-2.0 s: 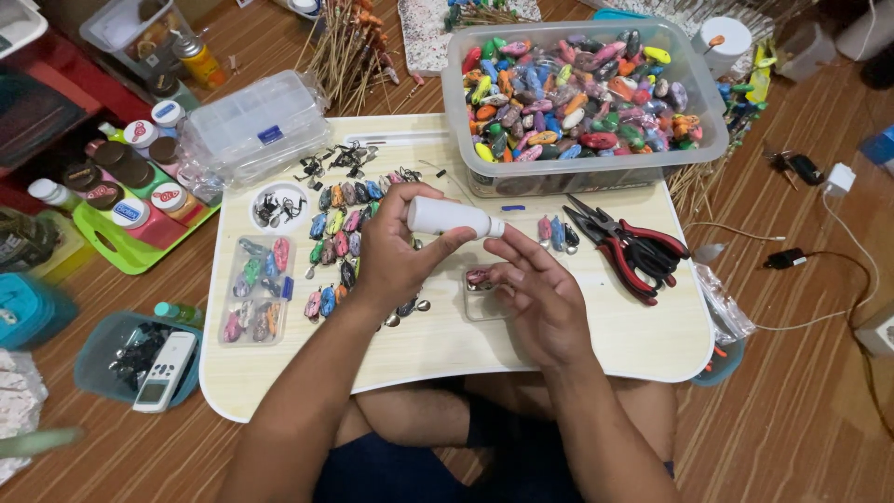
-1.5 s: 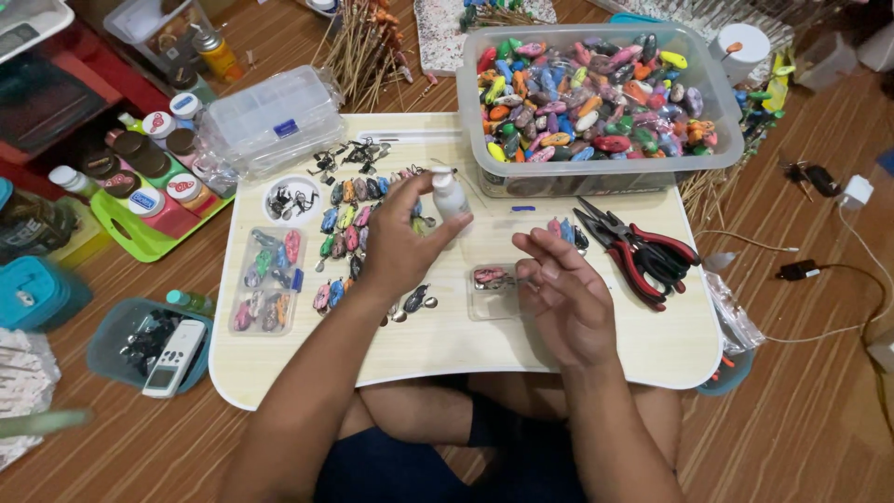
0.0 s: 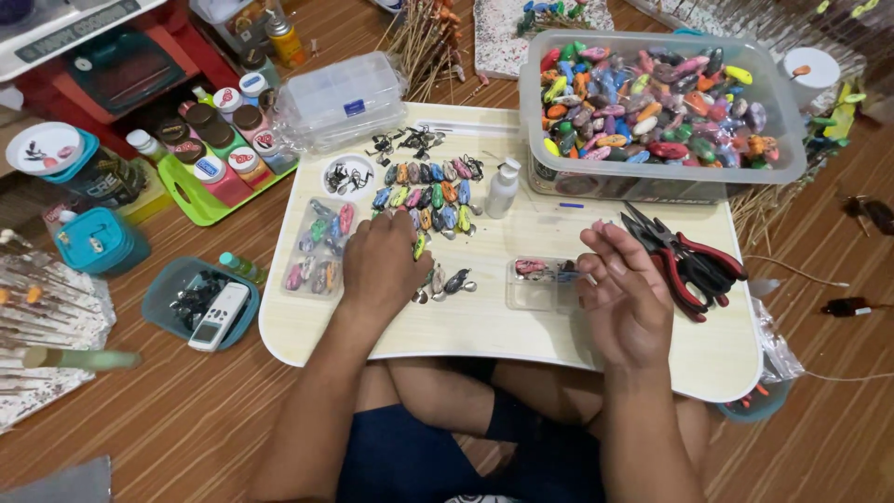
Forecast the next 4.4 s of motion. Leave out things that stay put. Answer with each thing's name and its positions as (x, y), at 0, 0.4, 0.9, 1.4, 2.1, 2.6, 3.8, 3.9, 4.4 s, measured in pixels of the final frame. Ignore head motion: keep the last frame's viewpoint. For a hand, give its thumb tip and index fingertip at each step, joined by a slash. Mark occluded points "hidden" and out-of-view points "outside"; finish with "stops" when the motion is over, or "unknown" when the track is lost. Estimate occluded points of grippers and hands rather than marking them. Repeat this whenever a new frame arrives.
yellow frog lure: (419, 246) (465, 240) (542, 231) (577, 254) (575, 252) (573, 251) (519, 290) stops
black frog lure: hidden (409, 249) (474, 255) (545, 262) hidden hidden (506, 255) (508, 254) (546, 232)
left hand: (425, 257)/(406, 242) (416, 251)/(411, 240) (538, 237)/(522, 220) (557, 240)/(557, 230) (558, 254)/(566, 238) (558, 252)/(564, 233) (534, 213)/(537, 216) (536, 213)/(539, 214) (544, 241)/(547, 202)
right hand: (613, 266)/(610, 224) (635, 265)/(633, 223) (592, 266)/(609, 227) (585, 263)/(599, 227) (564, 257)/(567, 244) (565, 256)/(571, 241) (527, 289)/(527, 282) (528, 290)/(529, 285) (535, 292)/(534, 287)

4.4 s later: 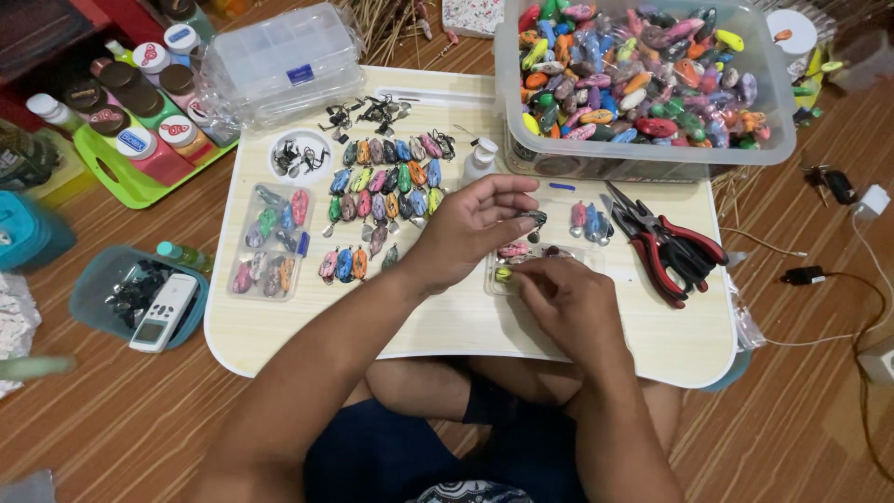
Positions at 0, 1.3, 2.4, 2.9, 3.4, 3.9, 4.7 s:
black frog lure: (532, 218) (524, 255) hidden (560, 249) (566, 254) (548, 264) (517, 279)
left hand: (530, 229)/(533, 184) (554, 289)/(536, 168) (545, 255)/(554, 233) (552, 257)/(556, 230) (543, 249)/(549, 250) (512, 278)/(498, 266) (507, 269)/(501, 258)
right hand: (519, 282)/(517, 277) (537, 276)/(529, 233) (549, 257)/(555, 237) (549, 254)/(555, 232) (551, 261)/(563, 244) (546, 275)/(551, 261) (522, 288)/(523, 281)

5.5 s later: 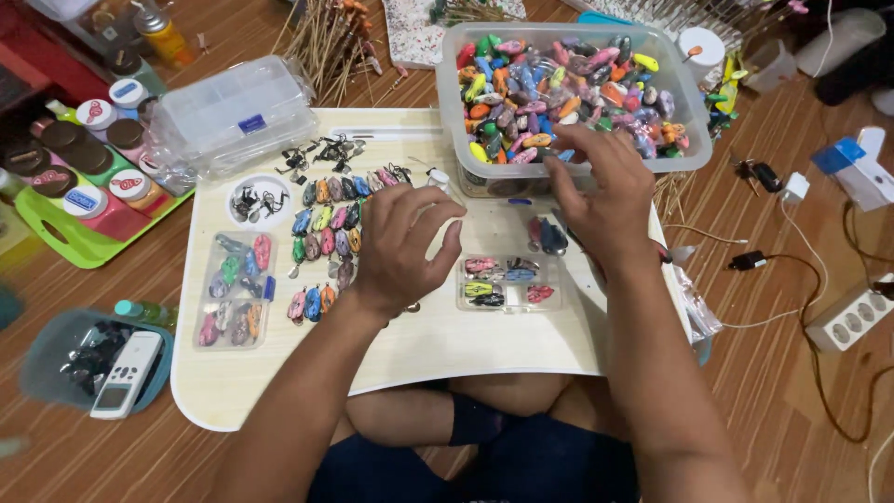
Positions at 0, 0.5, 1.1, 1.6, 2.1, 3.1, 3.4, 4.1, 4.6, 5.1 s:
left hand: (459, 220)/(464, 207) (454, 209)/(459, 193) (450, 212)/(416, 144) (440, 201)/(409, 133) (444, 203)/(411, 150) (465, 220)/(470, 197) (465, 222)/(470, 201) (477, 238)/(484, 218) (503, 313)/(501, 252) (506, 309)/(488, 239)
right hand: (547, 155)/(550, 128) (549, 168)/(555, 127) (584, 152)/(601, 101) (586, 146)/(614, 84) (564, 142)/(606, 101) (572, 159)/(588, 122) (545, 149)/(561, 107) (568, 132)/(586, 92) (574, 131)/(582, 91) (573, 132)/(575, 96)

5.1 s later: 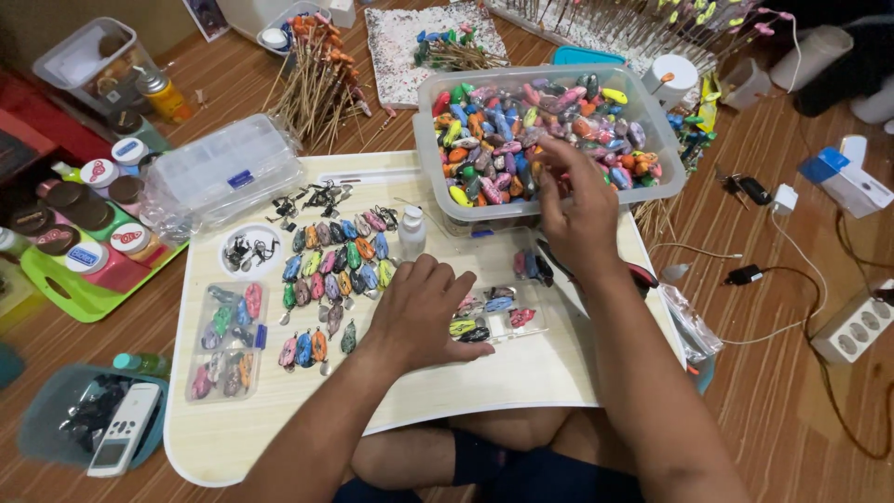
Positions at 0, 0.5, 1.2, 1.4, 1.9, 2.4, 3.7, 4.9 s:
orange frog lure: hidden (537, 177) (457, 260) (464, 265) (479, 275) (489, 292) (507, 284) (490, 331)
left hand: (493, 345)/(470, 277) (492, 314)/(476, 270) (445, 263)/(447, 247) (461, 272)/(467, 258) (470, 277)/(462, 259) (477, 294)/(466, 266) (458, 272)/(451, 259) (465, 296)/(471, 281)
right hand: (541, 172)/(538, 141) (532, 180)/(532, 148) (457, 268)/(452, 243) (472, 276)/(464, 264) (481, 286)/(490, 277) (479, 305)/(489, 296) (504, 289)/(495, 281) (504, 334)/(502, 323)

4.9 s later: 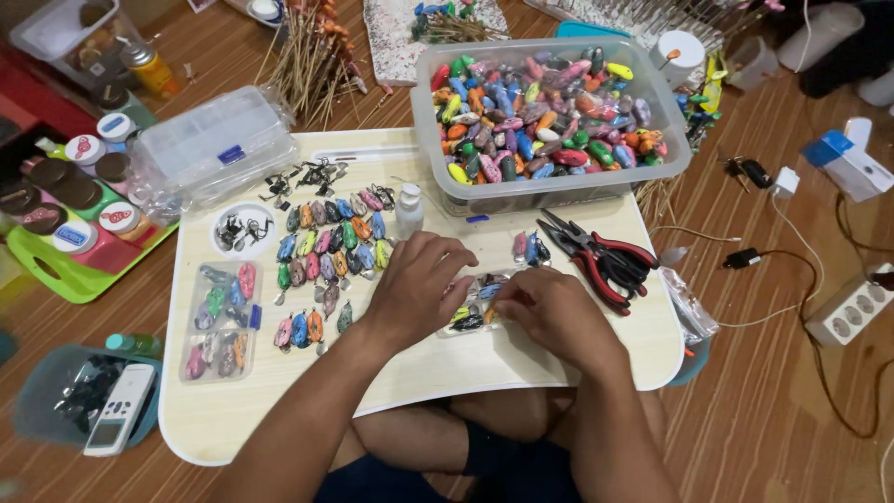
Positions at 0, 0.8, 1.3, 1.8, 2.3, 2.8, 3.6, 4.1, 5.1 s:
green frog lure: hidden hidden hidden (539, 178) (462, 231) (460, 230) (457, 238) (451, 236) (467, 163)
green frog lure: hidden hidden hidden (551, 170) (491, 224) (486, 218) (558, 149) (558, 146) (555, 153)
left hand: (466, 276)/(474, 261) (463, 262)/(469, 250) (465, 263)/(472, 253) (470, 262)/(471, 239) (452, 247)/(457, 223) (452, 246)/(457, 216) (462, 253)/(457, 223) (457, 244)/(454, 222) (463, 163)/(469, 153)
right hand: (505, 315)/(503, 304) (596, 162)/(602, 148) (591, 149)/(580, 125) (550, 174)/(557, 142) (496, 219)/(490, 189) (502, 222)/(500, 184) (561, 154)/(576, 127) stops

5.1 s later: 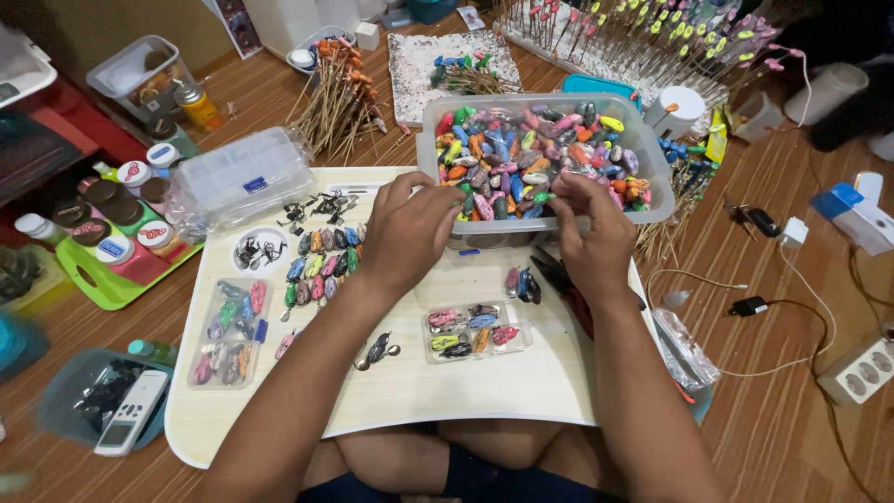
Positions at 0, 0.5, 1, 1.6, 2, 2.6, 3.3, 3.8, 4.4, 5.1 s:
left hand: (458, 204)/(464, 195) (429, 241)/(435, 231) (440, 252)/(448, 243) (492, 356)/(491, 332) (485, 370)/(482, 338) (490, 364)/(488, 339) (487, 353)/(483, 341) (488, 350)/(484, 339) (488, 345)/(484, 336) (488, 341)/(486, 332)
right hand: (553, 198)/(561, 175) (545, 201)/(555, 180) (545, 204)/(552, 182) stops

